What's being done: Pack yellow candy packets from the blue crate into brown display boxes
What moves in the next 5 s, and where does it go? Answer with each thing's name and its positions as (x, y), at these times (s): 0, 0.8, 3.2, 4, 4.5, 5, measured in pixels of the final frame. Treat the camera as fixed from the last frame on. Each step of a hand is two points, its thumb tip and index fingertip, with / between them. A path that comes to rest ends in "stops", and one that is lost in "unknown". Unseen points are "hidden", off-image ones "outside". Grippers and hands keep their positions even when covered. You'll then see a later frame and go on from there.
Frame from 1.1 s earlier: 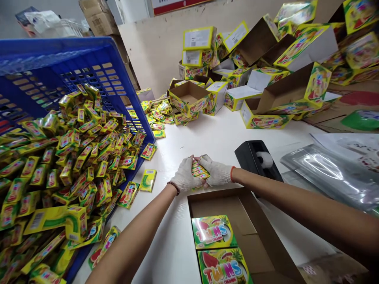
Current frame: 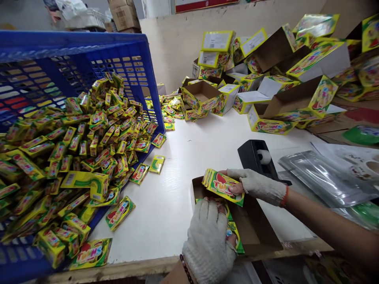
stack of yellow candy packets: (224, 186) (207, 190) (199, 188) stops
yellow candy packet: (157, 164) (157, 164) hidden (245, 234) (239, 241) (239, 237)
yellow candy packet: (140, 174) (140, 174) (140, 174) (153, 172) (218, 205) (221, 207)
right hand: (231, 192)/(215, 177) (209, 188)/(208, 184) (208, 186)/(204, 166) (236, 224)/(237, 225) (225, 230)/(219, 229) (223, 238)/(216, 232)

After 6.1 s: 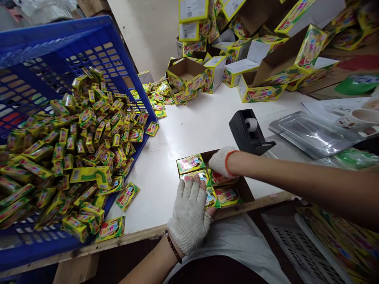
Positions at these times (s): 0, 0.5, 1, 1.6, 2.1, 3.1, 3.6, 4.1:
yellow candy packet: (127, 196) (130, 193) (170, 173) (214, 159) (210, 167) (211, 165) (212, 166) (214, 167)
small bunch of yellow candy packets: (110, 230) (110, 230) (110, 230) (110, 230) (110, 230) (110, 230) (123, 222) (135, 214)
left hand: (211, 208)/(206, 183) (131, 200)/(128, 193) (169, 181)/(162, 161) (209, 182)/(201, 162) (209, 186)/(199, 166) (212, 186)/(201, 166) (121, 229)/(123, 222) (131, 219)/(128, 215)

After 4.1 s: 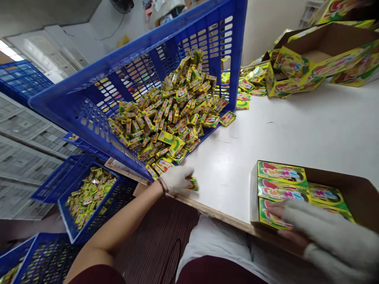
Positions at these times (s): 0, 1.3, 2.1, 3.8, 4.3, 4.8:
small bunch of yellow candy packets: (192, 184) (202, 183) (224, 211) (349, 245) stops
yellow candy packet: hidden hidden hidden hidden (154, 173) (169, 175)
left hand: (191, 185)/(189, 181) (199, 176)/(200, 178) (198, 169)/(203, 167) (171, 174)/(173, 173) (187, 185)/(185, 175) (168, 175)/(166, 168)
right hand: (292, 228)/(264, 205) (209, 199)/(205, 187) (238, 223)/(227, 208) unknown

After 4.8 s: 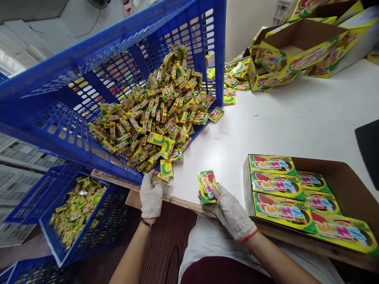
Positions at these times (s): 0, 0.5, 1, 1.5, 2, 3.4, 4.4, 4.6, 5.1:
small stack of yellow candy packets: (207, 186) (204, 185) (199, 183) (198, 192) (340, 189) (320, 196) stops
yellow candy packet: (161, 180) (186, 183) (197, 184) (202, 194) (359, 195) hidden hidden hidden hidden
small bunch of yellow candy packets: hidden hidden hidden hidden hidden (171, 150) (327, 169) (325, 169) (332, 169)
left hand: (160, 179)/(158, 172) (177, 187)/(184, 184) (181, 170)/(183, 164) (182, 171)/(192, 167) (309, 241)/(309, 212) (174, 160)/(176, 156) unknown
right hand: (209, 184)/(205, 185) (206, 181)/(202, 183) (209, 194)/(200, 181) (211, 197)/(205, 189) (355, 189)/(331, 179) (320, 183)/(297, 176) (364, 170)/(331, 168) (349, 162)/(326, 161) (363, 166)/(336, 164)

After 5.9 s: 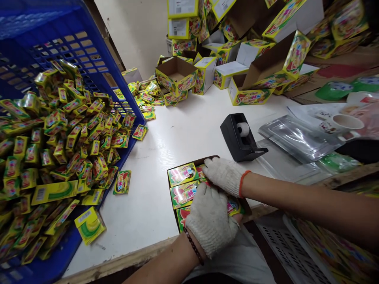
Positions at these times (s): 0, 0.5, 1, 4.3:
yellow candy packet: (122, 182) (122, 182) (129, 178) hidden
yellow candy packet with green swirl: (89, 225) (89, 225) (89, 225) (55, 229)
left hand: (242, 214)/(225, 193) (159, 193)/(160, 184) (128, 189)/(121, 177) (95, 203)/(98, 201)
right hand: (211, 173)/(208, 173) (216, 187)/(207, 184) (212, 175)/(204, 177) (216, 204)/(214, 204)

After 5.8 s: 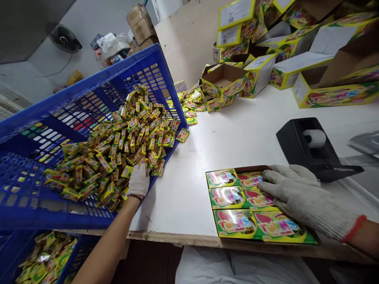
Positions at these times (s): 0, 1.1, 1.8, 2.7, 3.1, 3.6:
stack of yellow candy packets: hidden (233, 181) (252, 172) (243, 178) (250, 175) hidden
yellow candy packet: hidden (190, 177) (190, 177) (190, 177) (189, 175) (220, 180)
left hand: (146, 174)/(144, 168) (235, 188)/(235, 179) (208, 180)/(205, 170) (212, 190)/(212, 176) (190, 181)/(182, 171) (222, 200)/(200, 173)

